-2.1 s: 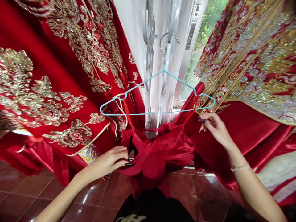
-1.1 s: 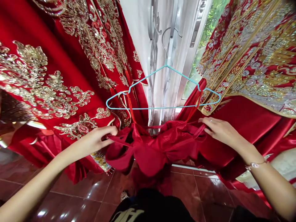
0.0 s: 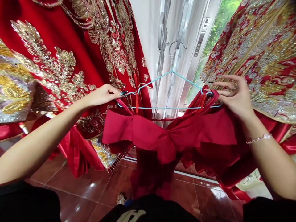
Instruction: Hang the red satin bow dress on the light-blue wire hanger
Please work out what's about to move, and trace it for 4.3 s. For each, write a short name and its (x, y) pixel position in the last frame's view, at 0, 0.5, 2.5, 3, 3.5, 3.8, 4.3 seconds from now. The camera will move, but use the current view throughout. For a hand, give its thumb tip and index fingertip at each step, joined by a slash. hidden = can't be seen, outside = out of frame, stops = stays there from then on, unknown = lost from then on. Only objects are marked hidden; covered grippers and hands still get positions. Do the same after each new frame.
red satin bow dress: (162, 143) (156, 144) (158, 143) (162, 139) (164, 144) (160, 143) (160, 141)
left hand: (123, 96)/(112, 101) (127, 88)/(112, 93) (116, 98)/(112, 105) (148, 72)/(137, 79) (154, 88)/(156, 80) (145, 99)/(150, 79) (137, 93)/(141, 85)
right hand: (209, 97)/(224, 79) (209, 91)/(208, 93) (213, 111)/(217, 113) (210, 81)/(214, 74) (205, 81)/(204, 73) (189, 102)/(193, 84) (197, 103)/(197, 95)

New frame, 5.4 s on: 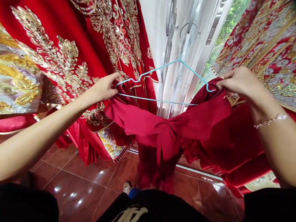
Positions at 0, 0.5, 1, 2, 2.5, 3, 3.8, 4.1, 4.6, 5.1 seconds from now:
red satin bow dress: (166, 133) (158, 137) (143, 138) (146, 145) (145, 143) (160, 146) (165, 156) (167, 156) (167, 159) (172, 164)
light-blue wire hanger: (173, 83) (165, 80) (152, 73) (151, 72) (154, 74) (162, 80) stops
left hand: (117, 89)/(122, 86) (114, 109)/(119, 109) (117, 114)/(123, 115) (122, 118)/(129, 121) (115, 115)/(120, 119) (122, 128)/(129, 131) (140, 130)/(142, 131) (147, 129)/(146, 130) (159, 133)/(159, 125) (183, 138)/(174, 145)
right hand: (219, 85)/(218, 90) (207, 93)/(206, 95) (187, 100)/(189, 102) (181, 105)/(183, 105) (193, 101)/(196, 101) (208, 130)/(211, 132) (210, 140)/(212, 137) (203, 139)/(207, 136) (199, 138)/(202, 136) (195, 139)/(195, 135)

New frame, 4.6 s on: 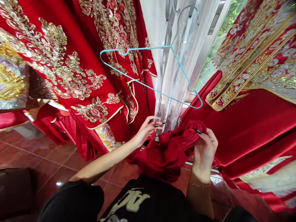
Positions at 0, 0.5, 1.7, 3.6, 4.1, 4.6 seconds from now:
red satin bow dress: (166, 154) (171, 159) (163, 169) (159, 145) (159, 147) (163, 147)
left hand: (158, 128)/(158, 120) (183, 133)/(174, 140) (161, 145)/(174, 145) (121, 86)/(107, 68) (131, 79)/(116, 50) (129, 87)/(138, 72)
right hand: (199, 132)/(202, 131) (195, 134)/(195, 130) (185, 147)/(173, 143) (225, 81)/(226, 78) (225, 79)/(226, 78) (231, 93)/(242, 75)

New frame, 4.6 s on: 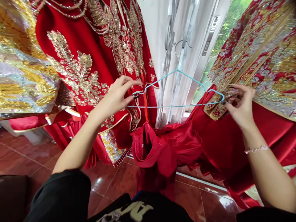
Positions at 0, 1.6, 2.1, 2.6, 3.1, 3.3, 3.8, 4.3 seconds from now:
red satin bow dress: (162, 151) (159, 146) (167, 140) (169, 139) (161, 134) (162, 134) (163, 131) (167, 133)
left hand: (134, 97)/(142, 86) (121, 125)/(116, 124) (132, 92)/(121, 81) (146, 89)/(146, 77) (130, 114)/(136, 110) (136, 118)/(139, 117) (132, 90)/(122, 96) (163, 81)/(153, 87)
right hand: (223, 104)/(229, 89) (206, 136)/(205, 134) unknown

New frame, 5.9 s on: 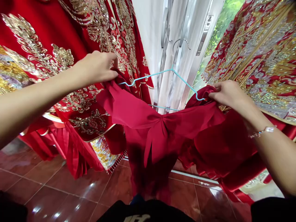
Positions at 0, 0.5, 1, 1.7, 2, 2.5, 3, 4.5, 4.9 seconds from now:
red satin bow dress: (157, 131) (154, 139) (151, 164) (157, 165) (156, 166) (156, 173) (158, 173) (154, 167) (151, 168)
light-blue wire hanger: (167, 90) (165, 91) (155, 86) (172, 93) stops
left hand: (116, 73)/(114, 69) (104, 97)/(104, 98) (117, 147)/(130, 143) (125, 140)/(131, 147) (131, 139)/(137, 146) (136, 142)/(143, 151) (147, 145)/(156, 142) (137, 140)/(141, 132) (133, 141)/(137, 132)
right hand: (209, 95)/(211, 98) (206, 101)/(207, 104) (196, 114)/(196, 110) (201, 138)/(191, 136) (194, 147)/(190, 147) (184, 156)/(186, 160) (186, 150)/(181, 150) unknown

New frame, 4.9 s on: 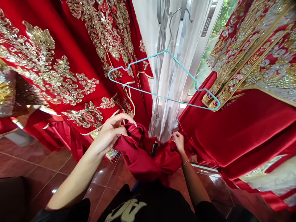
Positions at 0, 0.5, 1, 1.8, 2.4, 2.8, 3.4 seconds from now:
red satin bow dress: (150, 159) (160, 160) (157, 168) (156, 170) (163, 168) (166, 172) (164, 174)
left hand: (129, 133)/(133, 124) (145, 135)/(152, 127) (156, 139)/(165, 135) (153, 142)/(154, 141) (135, 137)/(143, 133) (166, 148)/(167, 144) (161, 159)/(170, 165)
right hand: (171, 130)/(170, 129) (180, 142)/(176, 126) (156, 150)/(168, 127) (156, 151)/(158, 133) (181, 145)/(183, 123) (173, 154)/(168, 134) (179, 145)/(170, 132)

